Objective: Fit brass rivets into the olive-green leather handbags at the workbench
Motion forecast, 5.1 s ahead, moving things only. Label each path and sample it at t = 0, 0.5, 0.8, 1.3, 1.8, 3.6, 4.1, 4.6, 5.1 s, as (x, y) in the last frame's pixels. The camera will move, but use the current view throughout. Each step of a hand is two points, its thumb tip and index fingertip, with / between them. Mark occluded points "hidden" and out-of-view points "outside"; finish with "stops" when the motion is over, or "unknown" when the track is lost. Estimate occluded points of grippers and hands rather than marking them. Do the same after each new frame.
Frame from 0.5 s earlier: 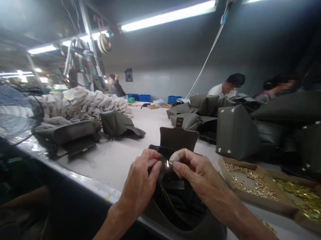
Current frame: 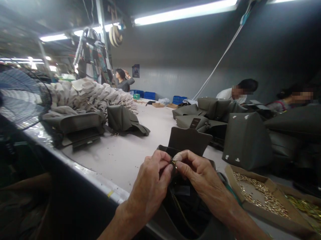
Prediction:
olive-green leather handbag: (185, 187) (185, 189) (186, 194) (193, 204) (198, 204) (179, 194) (181, 197) (177, 194) (177, 193)
left hand: (169, 165)/(170, 163) (167, 166)/(170, 163) (160, 173)/(168, 165) (153, 178)/(159, 163) (157, 171)/(161, 162) (145, 152)/(145, 156) (141, 157)/(144, 161) (140, 156)/(143, 160) (139, 158)/(141, 165)
right hand: (175, 161)/(174, 166) (173, 161)/(174, 162) (173, 162)/(172, 165) (169, 174)/(167, 179) (176, 162)/(173, 165) (158, 168)/(157, 170) (146, 172)/(144, 174) (144, 170)/(144, 171) (145, 168)/(149, 174)

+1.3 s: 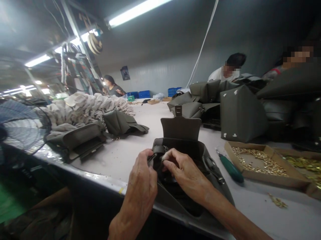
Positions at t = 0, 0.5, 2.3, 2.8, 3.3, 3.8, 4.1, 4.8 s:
olive-green leather handbag: (188, 180) (192, 180) (176, 175) (177, 177) (172, 175) (173, 175) (174, 175) (176, 178)
left hand: (150, 167)/(154, 153) (153, 160)/(157, 152) (141, 147)/(142, 151) (137, 151)/(141, 155) (136, 151)/(141, 154) (135, 153)/(140, 158) (136, 154)/(140, 160) (144, 159)/(143, 154)
right hand: (164, 161)/(163, 165) (166, 148)/(164, 151) (154, 158)/(154, 160) (144, 164)/(142, 166) (143, 162)/(142, 163) (144, 161)/(148, 165) (143, 160)/(149, 164) (146, 160)/(150, 161)

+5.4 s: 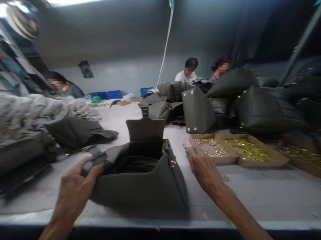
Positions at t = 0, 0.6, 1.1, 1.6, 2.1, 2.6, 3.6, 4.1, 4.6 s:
olive-green leather handbag: (139, 175) (151, 187) (151, 191) (140, 186) (147, 183) (150, 180) (158, 182) (150, 179) (155, 182)
green-handled offset screwdriver: (189, 154) (187, 151) (190, 157) (136, 186) (133, 175) (134, 174) (120, 174) (130, 173) (125, 172)
left hand: (104, 161)/(100, 160) (106, 162)/(108, 162) (105, 162)/(107, 161) (104, 163)/(106, 164) (104, 163)/(106, 164) (106, 162)/(107, 164) (107, 166)/(102, 166) (108, 163)/(106, 166) (108, 164)/(105, 168)
right hand: (192, 155)/(188, 155) (189, 154)/(184, 155) (191, 162)/(181, 157) (137, 200)/(131, 166) (138, 181)/(129, 167) (138, 179)/(129, 163) (124, 183)/(113, 166) (129, 178)/(122, 168) (127, 181)/(116, 165)

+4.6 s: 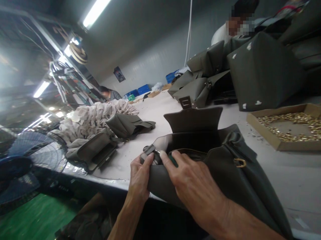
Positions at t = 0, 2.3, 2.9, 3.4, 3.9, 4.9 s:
olive-green leather handbag: (208, 173) hidden (200, 172) (197, 170) (199, 166) (199, 167)
green-handled offset screwdriver: (172, 160) (174, 161) (179, 164) (175, 154) (174, 165) (173, 163)
right hand: (176, 169)/(162, 153) (176, 167)/(164, 153) (174, 160)/(168, 152) (173, 158)/(166, 153) (175, 170)/(170, 160) (174, 168)/(168, 152)

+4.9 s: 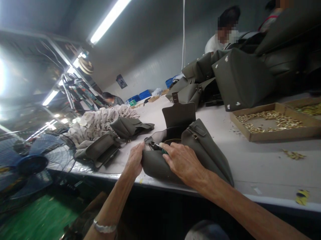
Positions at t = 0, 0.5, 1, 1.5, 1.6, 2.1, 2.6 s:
green-handled offset screwdriver: (164, 151) (161, 150) (161, 151) (157, 153) (157, 154) (161, 158) (155, 158)
left hand: (147, 141)/(148, 144) (147, 141)/(148, 145) (152, 144)/(149, 147) (149, 141)/(146, 147) (147, 140)/(146, 148) (143, 141)/(143, 149) (143, 143)/(145, 151)
right hand: (164, 154)/(160, 144) (164, 153)/(160, 147) (166, 155)/(160, 147) (162, 158)/(159, 150) (162, 160)/(159, 150) (162, 163)/(158, 156) (159, 164)/(152, 155)

